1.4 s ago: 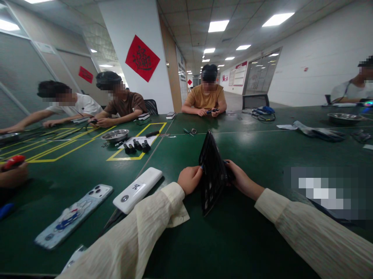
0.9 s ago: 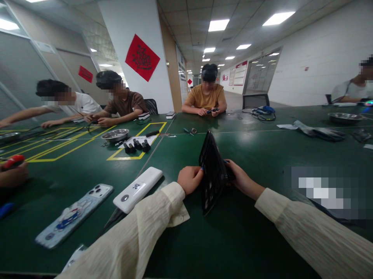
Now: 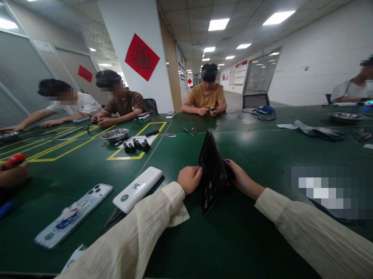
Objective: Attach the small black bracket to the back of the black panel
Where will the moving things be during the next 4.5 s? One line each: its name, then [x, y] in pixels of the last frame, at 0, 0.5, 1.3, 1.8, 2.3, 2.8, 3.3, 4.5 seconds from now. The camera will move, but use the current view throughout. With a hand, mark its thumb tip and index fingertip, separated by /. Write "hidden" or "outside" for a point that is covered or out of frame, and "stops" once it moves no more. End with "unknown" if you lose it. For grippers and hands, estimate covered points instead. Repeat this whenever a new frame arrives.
black panel: [212, 170] [212, 170] [202, 171] [201, 174] [204, 176] [201, 177] [201, 182] [206, 184]
small black bracket: [230, 172] [229, 172] [222, 169] [226, 167] [228, 164] [220, 160] [208, 163] [209, 166]
right hand: [224, 163]/[220, 164] [224, 163]/[220, 164] [220, 176]/[222, 158] [219, 173]/[223, 154] [222, 170]/[226, 151] [214, 170]/[215, 150] [205, 173]/[201, 156] [185, 214]/[184, 189]

